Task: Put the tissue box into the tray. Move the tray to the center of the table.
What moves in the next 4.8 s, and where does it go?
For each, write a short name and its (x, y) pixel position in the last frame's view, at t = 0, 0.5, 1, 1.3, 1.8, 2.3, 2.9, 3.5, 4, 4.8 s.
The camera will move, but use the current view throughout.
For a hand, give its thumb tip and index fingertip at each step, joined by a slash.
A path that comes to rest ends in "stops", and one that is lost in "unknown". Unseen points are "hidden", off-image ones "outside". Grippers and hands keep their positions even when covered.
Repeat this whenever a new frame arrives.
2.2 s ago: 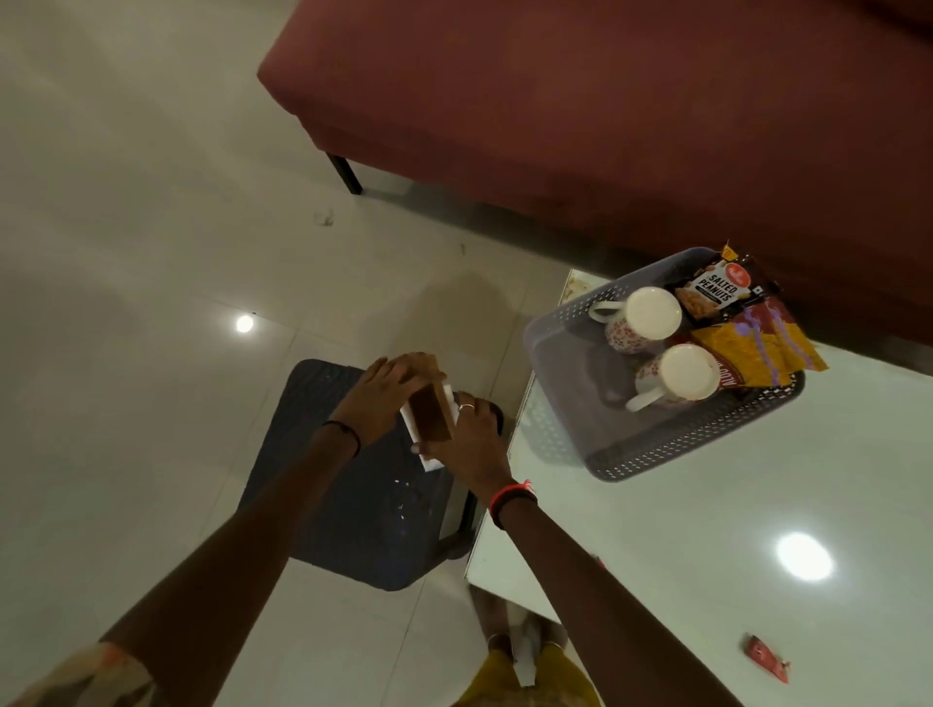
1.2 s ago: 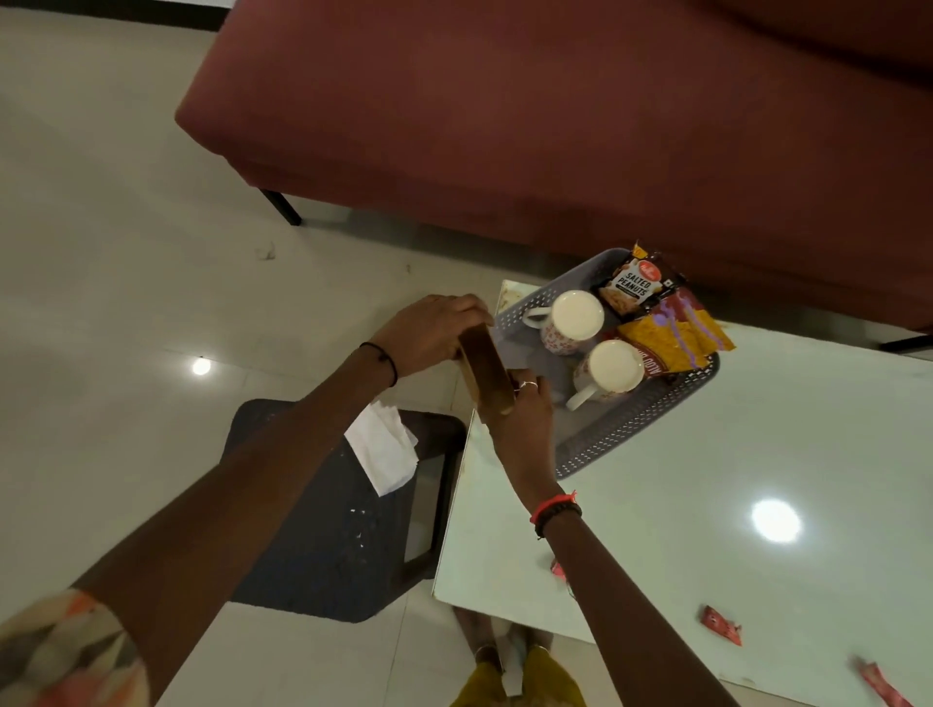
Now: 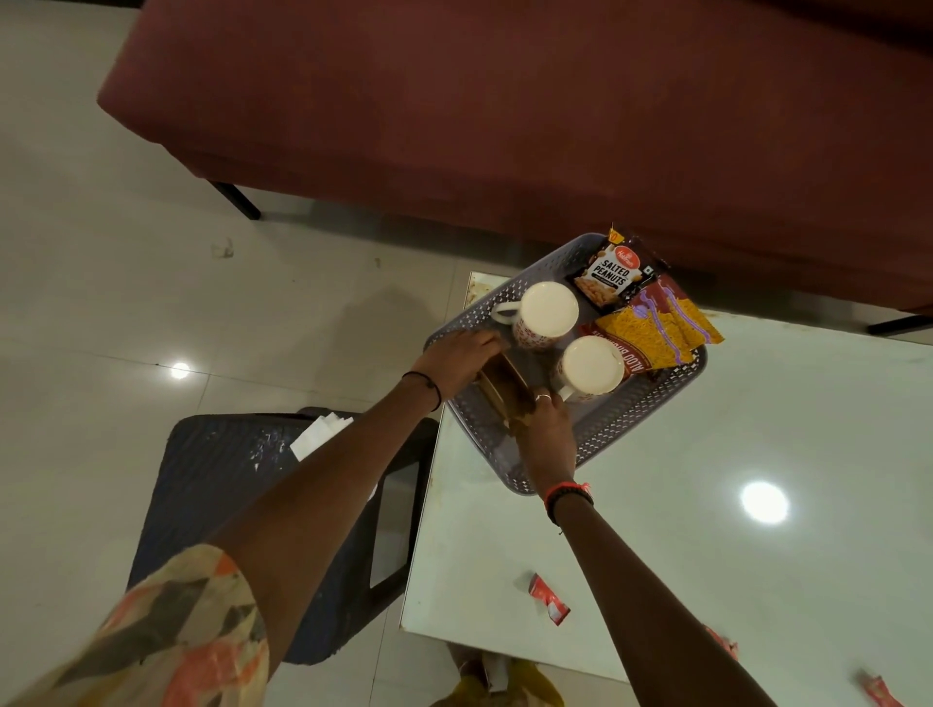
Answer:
stack of white tissues: (321, 436) (321, 436) (335, 461) (331, 458) (364, 423) (476, 362) (497, 376) (495, 362) (495, 379) (495, 379)
left hand: (479, 371)/(506, 343) (399, 390)/(382, 354) (343, 471)/(300, 477) (338, 468)/(323, 471) (355, 425)/(335, 406) (445, 350)/(440, 332) (463, 347)/(475, 335) (455, 342)/(472, 332) (439, 369)/(406, 351) (462, 418)/(468, 409)
right hand: (513, 423)/(530, 396) (501, 399)/(521, 380) (374, 446)/(384, 423) (342, 474)/(366, 445) (379, 441)/(394, 425) (507, 385)/(515, 377) (524, 402)/(518, 395) (518, 403)/(511, 403) (665, 288)/(656, 288) (658, 278)/(661, 299)

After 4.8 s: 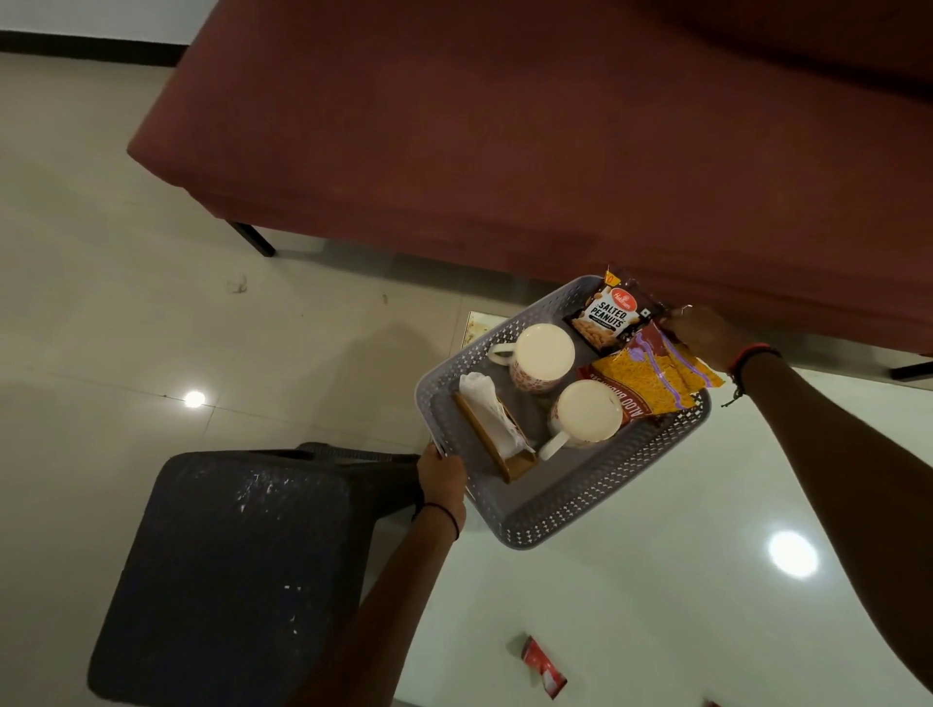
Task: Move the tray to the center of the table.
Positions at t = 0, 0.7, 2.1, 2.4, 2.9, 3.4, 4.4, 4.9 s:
gray perforated plastic tray: (561, 411) (562, 419) outside outside outside outside (869, 555) (883, 555)
left hand: (455, 461)/(462, 451) (449, 458)/(454, 454) (490, 593)/(496, 634) (609, 626)/(634, 694) (840, 611)/(819, 621) (797, 567)/(770, 556) (726, 510)/(717, 501) (793, 678)/(727, 656)
right hand: (658, 321)/(662, 342) (661, 340)/(669, 351) outside outside outside outside outside outside

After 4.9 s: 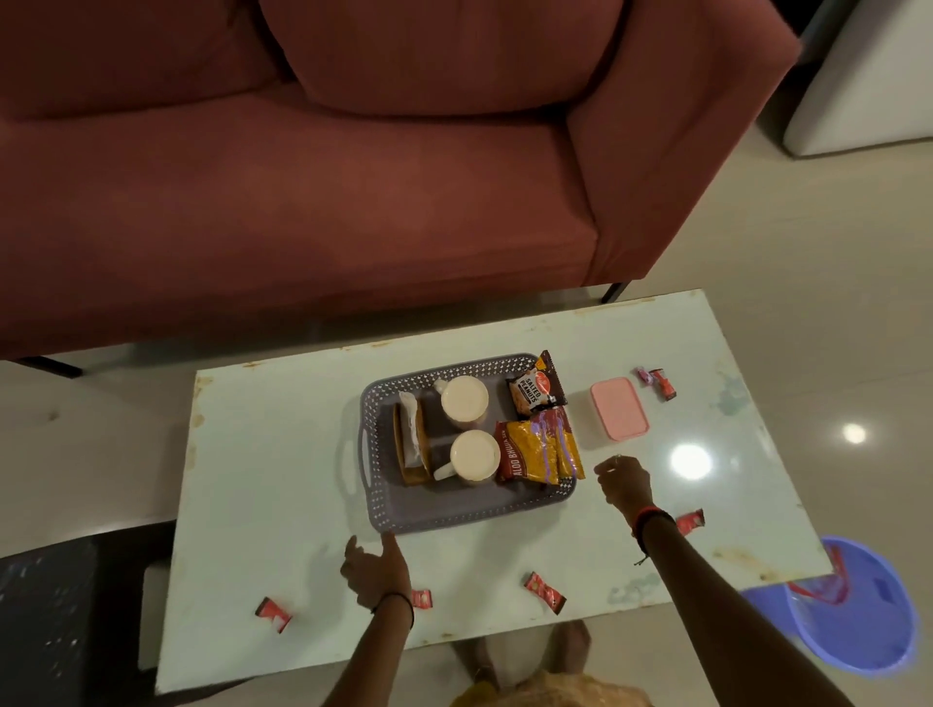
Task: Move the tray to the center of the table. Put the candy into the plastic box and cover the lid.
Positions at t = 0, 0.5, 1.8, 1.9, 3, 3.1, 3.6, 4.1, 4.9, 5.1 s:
pink plastic lid: (618, 408) (618, 408) (616, 402) (617, 401) (670, 450) stops
red wrapped candy: (545, 592) (545, 592) (545, 592) (545, 592) (545, 592) (545, 592) (545, 592) (545, 591) (649, 454) (635, 409)
red wrapped candy: (690, 520) (690, 520) (690, 520) (690, 520) (690, 520) (690, 520) (679, 525) (690, 473) (614, 413) (614, 413)
left hand: (394, 539)/(366, 544) (601, 533)/(591, 527) (604, 433)/(592, 425) (601, 432)/(590, 431) (611, 527)/(615, 491) (604, 546)/(614, 510) (550, 581)/(527, 580) (549, 583)/(534, 585) (636, 448)/(631, 451) (626, 399)/(618, 401)
right hand: (608, 472)/(602, 475) (676, 472)/(659, 468) (613, 430)/(625, 413) (610, 433)/(625, 410) (722, 488)/(701, 473) (728, 510)/(701, 494) (706, 535)/(688, 519) (701, 480)/(701, 487) (678, 400)/(670, 406) (698, 399)/(689, 400)

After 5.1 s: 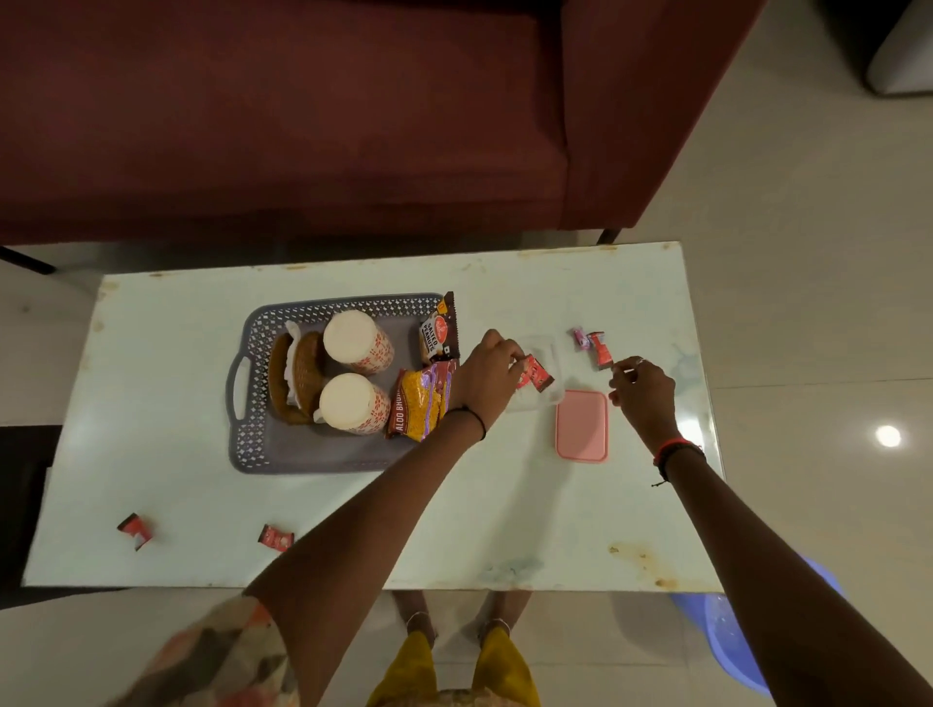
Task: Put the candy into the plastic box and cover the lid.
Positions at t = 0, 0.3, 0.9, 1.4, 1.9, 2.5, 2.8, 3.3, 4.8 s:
red wrapped candy: (136, 531) (136, 531) (136, 531) (136, 531) (136, 531) (136, 531) (136, 531) (136, 531) (323, 372)
red wrapped candy: (276, 538) (276, 538) (276, 538) (276, 538) (276, 538) (276, 538) (276, 538) (276, 538) (525, 375)
red wrapped candy: (599, 350) (599, 350) (605, 345) (548, 370) (543, 375) hidden hidden hidden hidden
purple wrapped candy: (580, 338) (580, 338) (580, 338) (580, 337) (591, 318) (543, 351) hidden hidden hidden
left hand: (523, 360)/(518, 361) (529, 360)/(528, 348) (556, 305)/(555, 300) (576, 338)/(585, 319) (593, 320)/(590, 309) (535, 354)/(535, 335) (335, 424)/(345, 408) (135, 546)/(109, 530) (318, 375)/(325, 360)
right hand: (623, 371)/(615, 371) (616, 360)/(613, 364) (601, 356)/(608, 357) (543, 379)/(559, 363) (579, 376)/(578, 379) (564, 365)/(559, 370) (436, 422)/(440, 420) (266, 577)/(254, 538) (525, 376)/(529, 375)

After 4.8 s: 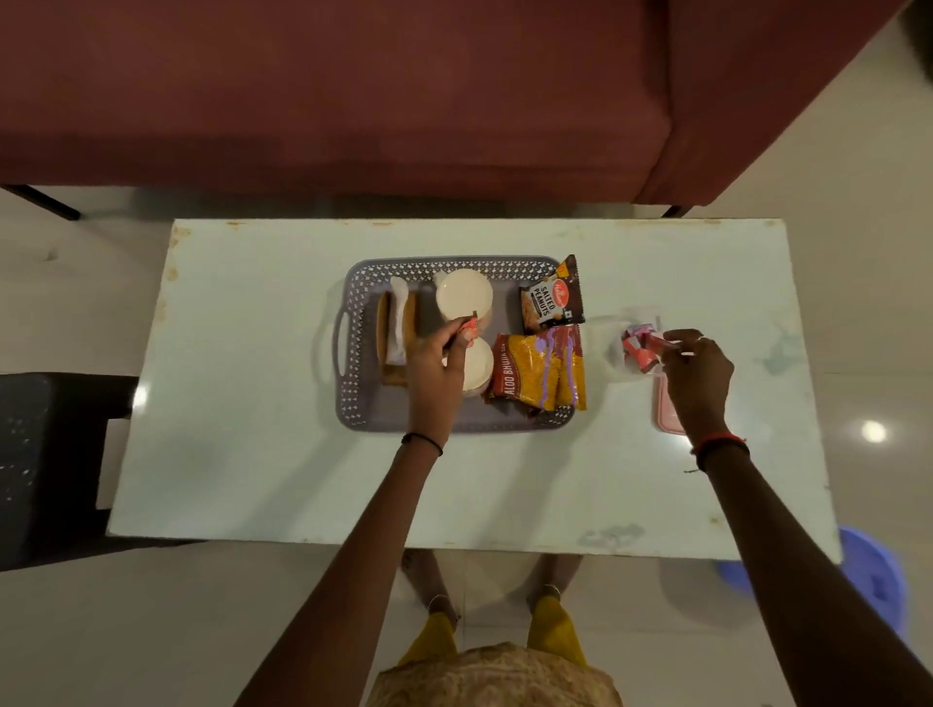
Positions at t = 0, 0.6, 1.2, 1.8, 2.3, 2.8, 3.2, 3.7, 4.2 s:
pink plastic lid: (671, 407) (671, 407) (689, 388) (746, 351) (688, 359) (659, 352) (655, 345) stops
red wrapped candy: (469, 328) (648, 287) hidden hidden hidden hidden hidden hidden hidden
left hand: (466, 331)/(465, 316) (651, 286)/(647, 279) (661, 324)/(649, 311) (623, 346)/(610, 321) (632, 334)/(615, 325) (624, 348)/(619, 325) (640, 339)/(624, 327) (640, 349)/(630, 312) (656, 361)/(639, 319)
right hand: (658, 345)/(657, 345) (693, 373)/(717, 362) (664, 387)/(715, 373) (761, 333)/(747, 324) (687, 344)/(694, 348) (676, 332)/(668, 344) (693, 344)/(669, 336) (688, 324)/(675, 324) (679, 316)/(669, 314)

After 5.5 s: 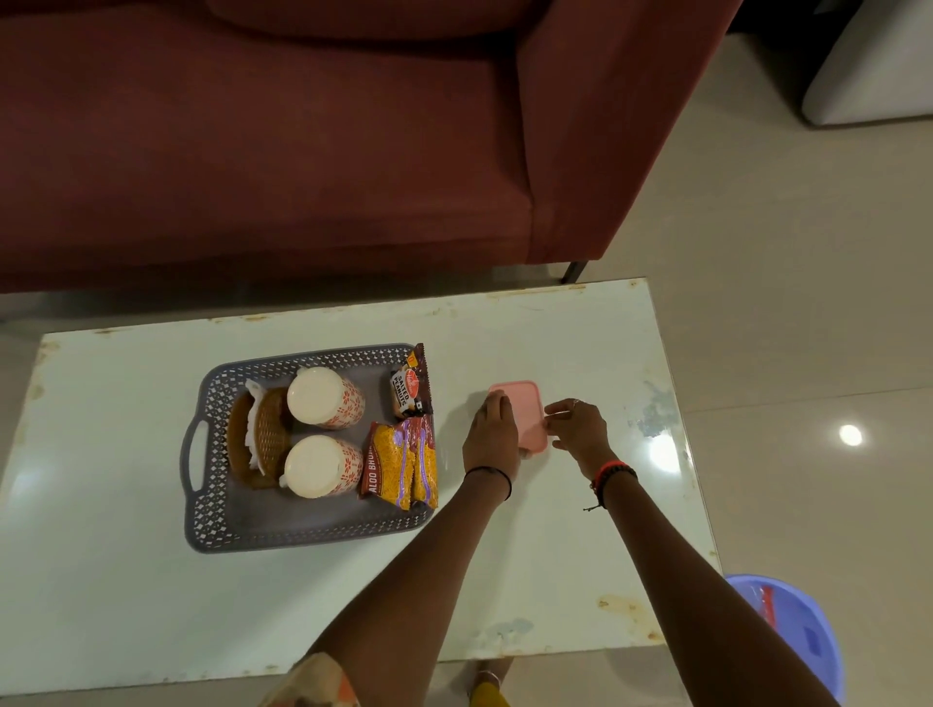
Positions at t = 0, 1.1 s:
pink plastic lid: (519, 415) (459, 421)
clear plastic box: (515, 420) (456, 427)
left hand: (526, 447)/(502, 393) (482, 536)/(493, 531)
right hand: (549, 431)/(544, 418) (490, 439)/(484, 417)

